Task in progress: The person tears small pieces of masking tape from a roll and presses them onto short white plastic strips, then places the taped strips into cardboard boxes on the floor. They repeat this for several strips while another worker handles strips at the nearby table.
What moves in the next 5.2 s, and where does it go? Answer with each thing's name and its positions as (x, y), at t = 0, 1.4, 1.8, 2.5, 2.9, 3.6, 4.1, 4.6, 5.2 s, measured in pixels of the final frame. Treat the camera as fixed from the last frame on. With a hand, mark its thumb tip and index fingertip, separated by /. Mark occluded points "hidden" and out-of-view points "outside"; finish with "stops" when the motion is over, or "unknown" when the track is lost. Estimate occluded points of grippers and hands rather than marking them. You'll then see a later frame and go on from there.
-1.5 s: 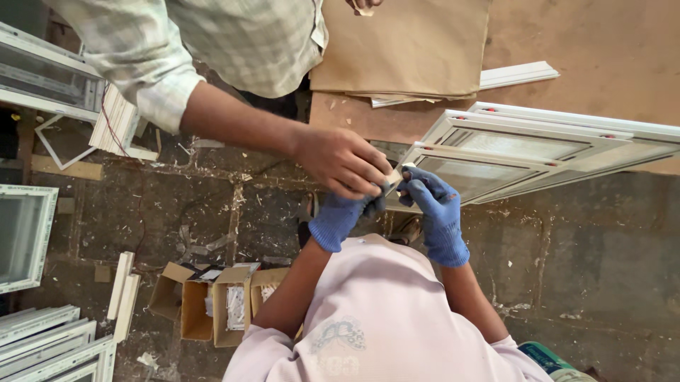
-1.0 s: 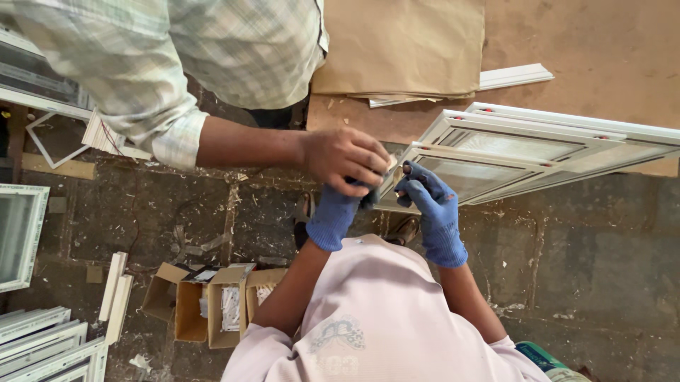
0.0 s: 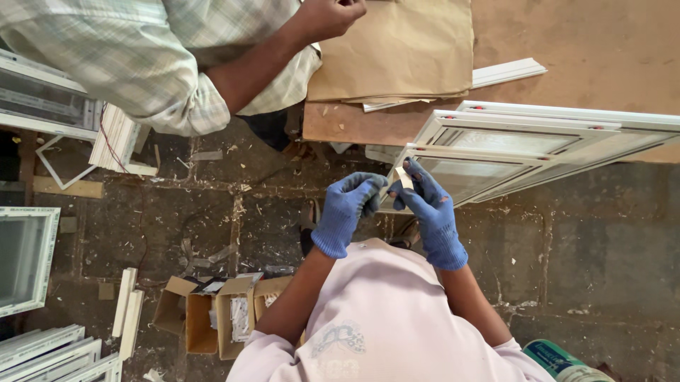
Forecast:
thin roll of masking tape: (402, 178) (391, 179) (384, 191) (380, 202) stops
left hand: (374, 181)/(383, 183) (386, 194)/(384, 180) (381, 203)/(379, 189) (384, 202)/(381, 192) stops
right hand: (407, 194)/(407, 162) (390, 202)/(410, 159) (388, 202)/(399, 162) (392, 212)/(393, 178) (389, 200)/(382, 179) (398, 201)/(392, 189) (396, 199)/(389, 188) stops

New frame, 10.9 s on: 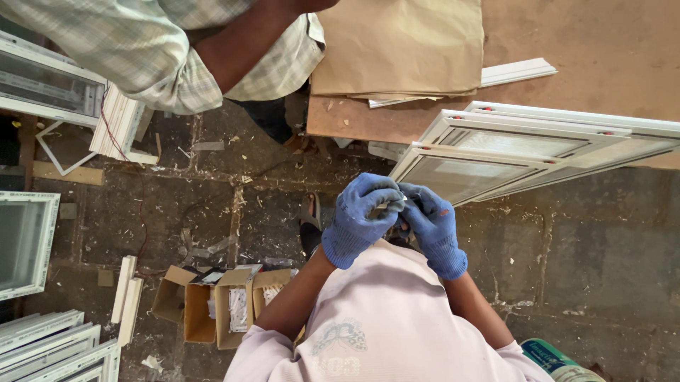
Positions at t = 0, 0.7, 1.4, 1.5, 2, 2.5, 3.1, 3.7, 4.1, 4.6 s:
thin roll of masking tape: (389, 205) (384, 203) (384, 206) (383, 206) (381, 205) (377, 199) (360, 182) (375, 178) (380, 190) (385, 189)
left hand: (399, 205)/(398, 197) (395, 205)/(393, 196) (398, 205)/(396, 199) (397, 205)/(395, 200) (393, 205)/(393, 200) (387, 198)/(388, 195) (364, 177)/(363, 174) (389, 198)/(366, 154) (394, 213)/(377, 160) (393, 208)/(386, 168)
right hand: (404, 201)/(395, 190) (400, 202)/(392, 190) (402, 206)/(395, 193) (402, 206)/(394, 193) (401, 206)/(392, 195) (395, 198)/(387, 187) (376, 182)/(368, 166) (388, 177)/(390, 161) (387, 176)/(388, 160) (393, 175)/(397, 159)

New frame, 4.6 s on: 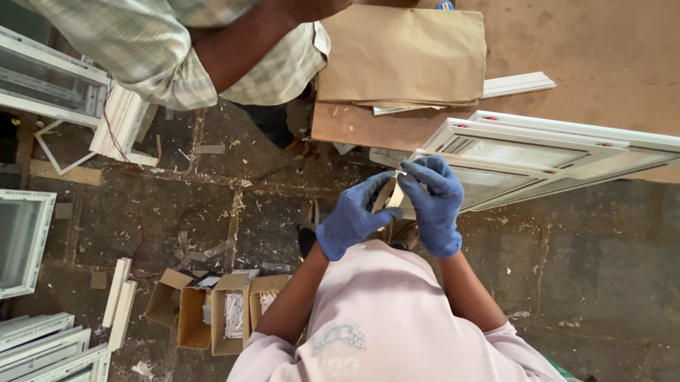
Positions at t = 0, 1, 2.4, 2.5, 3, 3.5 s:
thin roll of masking tape: (392, 193) (396, 181) (385, 98) (387, 92) (370, 48) (370, 48)
left hand: (400, 212)/(393, 173) (401, 201)/(384, 154) (365, 186)/(365, 169) (365, 186)/(365, 169) (362, 185)/(362, 170) (389, 190)/(392, 178)
right hand: (400, 180)/(405, 164) (403, 161)/(403, 150) (387, 71)/(386, 58) (387, 63)/(386, 48) (454, 36)/(435, 13) (417, 124)/(401, 111)

